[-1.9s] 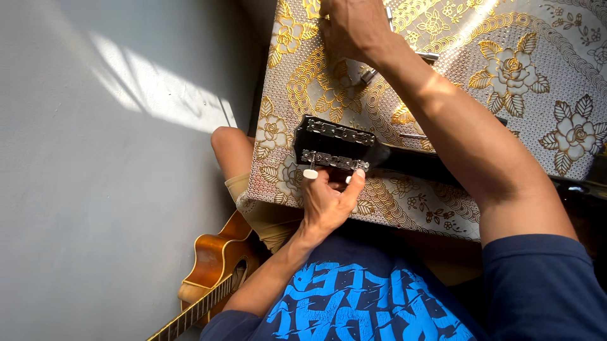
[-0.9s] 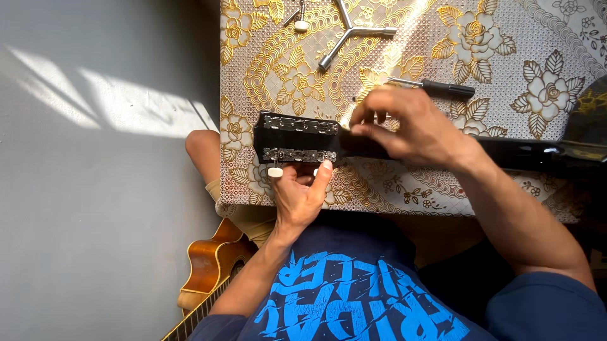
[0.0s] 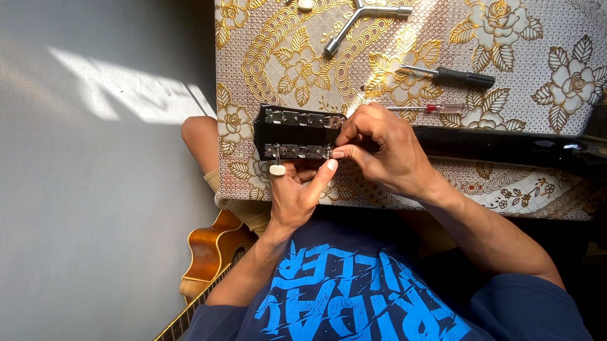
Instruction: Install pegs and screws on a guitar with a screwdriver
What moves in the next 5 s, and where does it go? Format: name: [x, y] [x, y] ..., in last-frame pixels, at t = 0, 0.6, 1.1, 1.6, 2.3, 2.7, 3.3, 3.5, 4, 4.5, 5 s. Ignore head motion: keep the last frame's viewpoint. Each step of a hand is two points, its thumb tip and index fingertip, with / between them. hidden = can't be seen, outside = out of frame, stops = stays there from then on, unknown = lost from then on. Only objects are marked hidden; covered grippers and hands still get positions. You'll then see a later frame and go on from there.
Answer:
black-handled screwdriver: [450, 75] [450, 75] [450, 75] [450, 75] [450, 75] [450, 75] [448, 76] [442, 88] [384, 178] [376, 175] [365, 181]
black guitar: [446, 143] [446, 147] [465, 147] [431, 145] [453, 145] [443, 145] [438, 146] [436, 146] [426, 142] [420, 140] [396, 142]
small screw: [362, 88] [362, 88] [362, 88] [361, 86] [340, 157] [334, 155] hidden hidden hidden hidden hidden
left hand: [337, 160]/[330, 152] [334, 157]/[332, 151] [332, 156]/[330, 154] [330, 158]/[325, 149] [326, 148]/[326, 151] [328, 147]/[328, 155] [322, 153]/[322, 153] stops
right hand: [331, 150]/[340, 148] [333, 156]/[344, 149] [343, 139]/[347, 132] [360, 81]/[364, 80] [346, 161]/[345, 159] [338, 155]/[338, 156] [458, 85]/[461, 65] [452, 96]/[455, 78] [396, 183]/[403, 179] [385, 179]/[394, 175] [386, 183]/[382, 176]

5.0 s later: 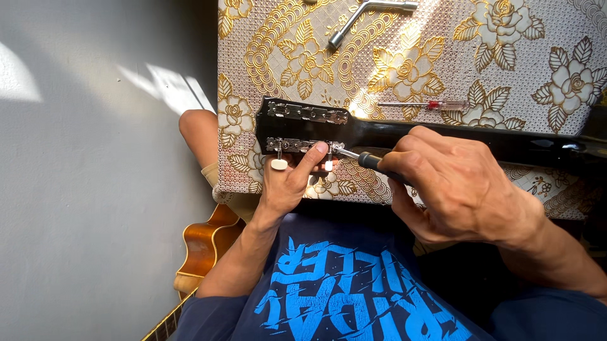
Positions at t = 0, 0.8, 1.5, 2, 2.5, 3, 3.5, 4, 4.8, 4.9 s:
black-handled screwdriver: [374, 163] [353, 168] [360, 169] [356, 165] [364, 168] [361, 165] [351, 170] stops
black guitar: [398, 134] [385, 134] [381, 134] [372, 131] [375, 132] [374, 134] [377, 133] [373, 134] [411, 133] [411, 132]
right hand: [389, 172]/[385, 165] [379, 177]/[384, 173] [356, 178]/[407, 169] [379, 181]/[377, 151] [351, 180]/[411, 166] [382, 163]/[400, 167] [355, 189]/[397, 176] [375, 179]/[375, 165] [379, 188]/[384, 183] [374, 183]/[392, 178]

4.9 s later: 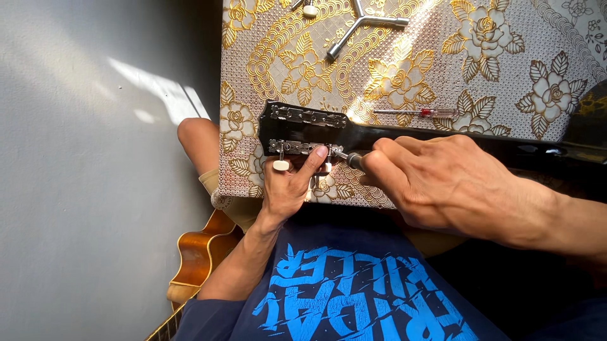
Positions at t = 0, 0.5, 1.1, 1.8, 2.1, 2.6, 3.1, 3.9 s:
black-handled screwdriver: [355, 161] [355, 160] [354, 159] [357, 158] [353, 160] [380, 162] [370, 159] [358, 159]
black guitar: [408, 134] [407, 134] [403, 134] [383, 135] [405, 135] [406, 137] [392, 136] [423, 139]
right hand: [375, 181]/[392, 175] [382, 172]/[382, 168] [373, 181]/[392, 175] [391, 170]/[398, 170] [360, 177]/[388, 173] [389, 172]/[395, 162] [376, 171]/[380, 160] [359, 166]/[389, 172]

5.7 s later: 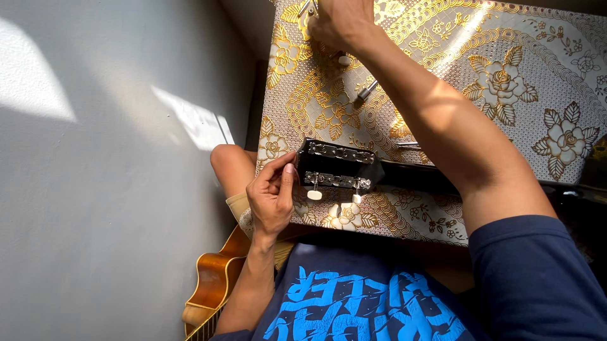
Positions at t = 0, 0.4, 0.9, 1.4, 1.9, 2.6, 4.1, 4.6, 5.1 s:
black guitar: [422, 178] [439, 177] [480, 166] [447, 168] [447, 168] [447, 168] [417, 173] [424, 172] [432, 175]
tuning peg with white knob: hidden [370, 90] [437, 194] [362, 208] [346, 202] [351, 160] hidden [328, 132] [328, 134]
left hand: [291, 168]/[292, 155] [288, 179]/[283, 156] [334, 180]/[311, 156] [356, 222]/[353, 209] [348, 207]/[345, 203] [354, 170]/[346, 166] [335, 149]/[314, 117] [324, 147]/[312, 131] [331, 147]/[316, 128]
right hand: [318, 18]/[326, 9] [370, 102]/[370, 94] [432, 195]/[441, 187] [370, 213]/[374, 207] [382, 195]/[382, 186] [354, 178]/[357, 153] [334, 124]/[335, 135] [333, 117]/[326, 120] [317, 20]/[314, 12]

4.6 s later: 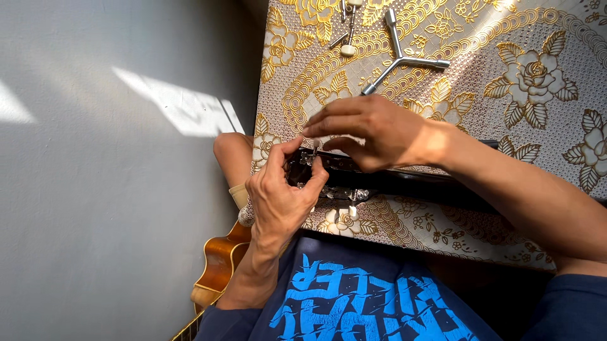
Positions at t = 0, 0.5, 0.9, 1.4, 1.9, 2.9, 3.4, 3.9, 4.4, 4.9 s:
black guitar: [427, 186] [436, 189] [438, 188] [436, 191] [433, 189] [436, 188] stops
right hand: [322, 132]/[313, 135] [316, 3]/outside [299, 30]/[286, 27] [307, 143]/[307, 142] [332, 147]/[322, 155] [329, 165]/[309, 140] [341, 40]/[336, 49] [303, 23]/[299, 22] [331, 103]/[329, 102] [335, 110]/[334, 107]

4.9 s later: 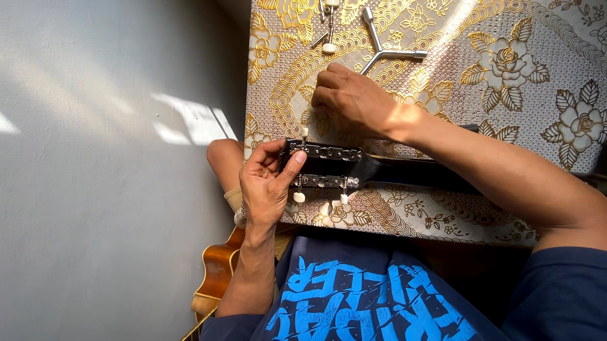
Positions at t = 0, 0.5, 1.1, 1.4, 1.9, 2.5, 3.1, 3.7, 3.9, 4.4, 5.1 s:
black guitar: [427, 173] [427, 173] [411, 175] [453, 175] [451, 175] [442, 173] [433, 174] [425, 173] [411, 182] [480, 176] [477, 177]
small metal gear: hidden hidden [319, 132] [309, 150] [309, 149] hidden hidden hidden hidden hidden hidden
small screw: hidden hidden hidden [323, 100] [323, 100] [323, 100] [323, 101] [315, 137] [312, 151] [309, 152] [308, 154]
right hand: [320, 105]/[319, 103] [324, 103]/[321, 104] [323, 134]/[326, 130] [311, 151]/[314, 156] [313, 149]/[311, 151] [410, 123]/[412, 113] [327, 94]/[332, 89] [320, 112]/[331, 108] [318, 149]/[325, 146] [314, 151]/[317, 153] [311, 153]/[316, 151]

